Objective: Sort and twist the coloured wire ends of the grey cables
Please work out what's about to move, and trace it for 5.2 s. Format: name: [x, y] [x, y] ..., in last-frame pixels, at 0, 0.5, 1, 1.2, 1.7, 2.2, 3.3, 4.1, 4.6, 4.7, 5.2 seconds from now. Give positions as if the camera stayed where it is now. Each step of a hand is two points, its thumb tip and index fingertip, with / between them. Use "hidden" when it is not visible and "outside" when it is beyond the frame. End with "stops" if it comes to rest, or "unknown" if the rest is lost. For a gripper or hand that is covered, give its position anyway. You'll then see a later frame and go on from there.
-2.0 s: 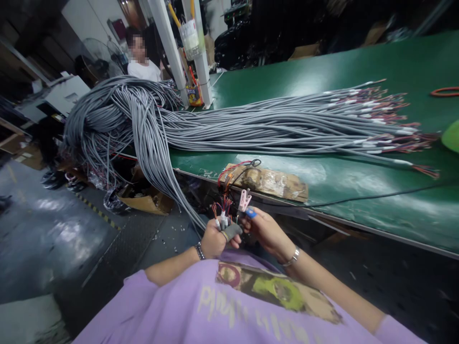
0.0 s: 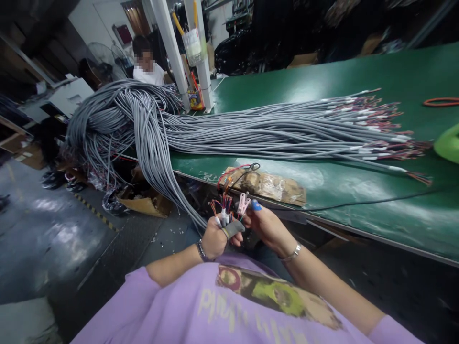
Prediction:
bunch of grey cables with coloured wire ends: [223, 218] [225, 215] [224, 219] [221, 220] [224, 218] [223, 218] [223, 223] [229, 233] [227, 228] [218, 221] [222, 224]
left hand: [243, 221]/[239, 227] [245, 218]/[240, 224] [242, 222]/[238, 228] [239, 221]/[237, 227] [241, 217]/[237, 223] [241, 219]/[236, 224] [246, 234]/[249, 239] [247, 239]/[240, 250] [247, 234]/[239, 239] [240, 225]/[234, 234] [243, 230]/[233, 235]

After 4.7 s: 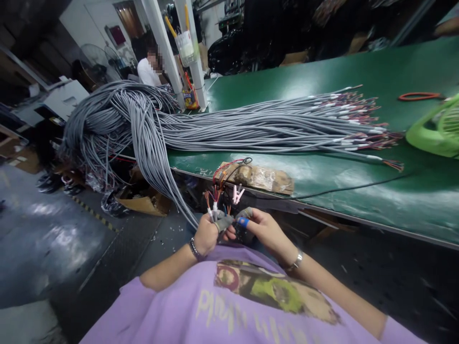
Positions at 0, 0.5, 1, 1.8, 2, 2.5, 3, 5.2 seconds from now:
right hand: [237, 219]/[240, 222] [229, 215]/[234, 219] [234, 214]/[239, 220] [244, 191]/[236, 202] [241, 189]/[236, 203] [239, 186]/[233, 195] stops

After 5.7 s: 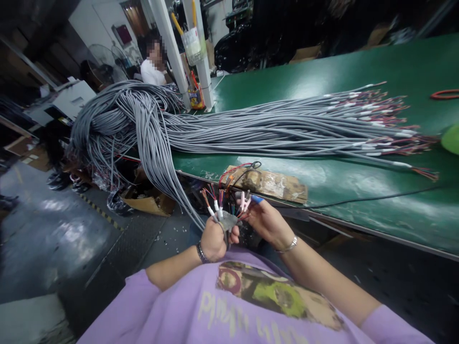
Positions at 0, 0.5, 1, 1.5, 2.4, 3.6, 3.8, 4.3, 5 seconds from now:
bunch of grey cables with coloured wire ends: [217, 213] [219, 212] [220, 216] [233, 228] [221, 222] [225, 224] [218, 221] [225, 225] [219, 220]
left hand: [238, 217]/[234, 222] [238, 217]/[235, 221] [241, 221]/[234, 227] [254, 239]/[241, 242] [241, 222]/[235, 235] [245, 227]/[239, 237] [241, 224]/[235, 233] [244, 229]/[235, 236] [239, 222]/[233, 230]
right hand: [246, 193]/[240, 198] [245, 193]/[240, 199] [256, 197]/[241, 205] [235, 228]/[238, 232] [236, 221]/[241, 226] [243, 211]/[249, 217] [249, 210]/[251, 216] [235, 223]/[242, 228] [242, 216]/[244, 223]

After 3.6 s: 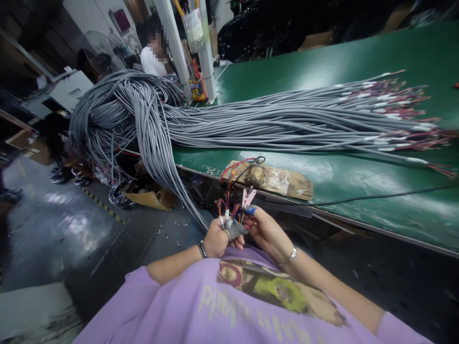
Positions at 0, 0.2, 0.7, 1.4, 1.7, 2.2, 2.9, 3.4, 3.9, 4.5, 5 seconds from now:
bunch of grey cables with coloured wire ends: [226, 220] [219, 217] [226, 221] [219, 216] [223, 211] [226, 210] [223, 213] stops
left hand: [247, 223]/[240, 232] [242, 219]/[236, 229] [246, 224]/[236, 232] [240, 217]/[234, 225] [245, 217]/[239, 223] [249, 216]/[242, 222] [247, 217]/[239, 224] [245, 213]/[240, 219] stops
right hand: [245, 207]/[250, 212] [250, 206]/[252, 212] [237, 219]/[244, 224] [243, 212]/[245, 218] [252, 189]/[245, 200] [249, 188]/[240, 198] [250, 190]/[241, 196] [251, 192]/[244, 199] [252, 187]/[243, 195] [254, 192]/[244, 203] [252, 189]/[238, 199]

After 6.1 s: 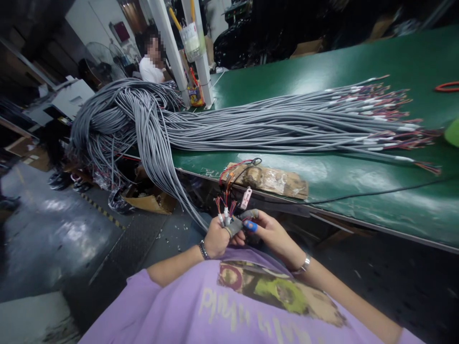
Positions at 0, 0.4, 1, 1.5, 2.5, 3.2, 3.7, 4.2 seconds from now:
left hand: [246, 219]/[240, 230] [247, 223]/[241, 232] [236, 214]/[235, 224] [239, 216]/[236, 226] [246, 214]/[243, 222] stops
right hand: [244, 221]/[244, 221] [235, 217]/[242, 222] unknown

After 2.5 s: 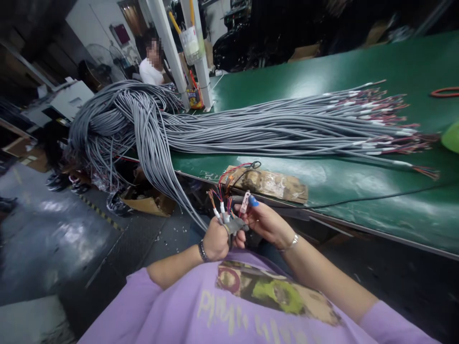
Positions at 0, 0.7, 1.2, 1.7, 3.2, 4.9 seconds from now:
right hand: [248, 197]/[241, 207] [249, 189]/[239, 197] stops

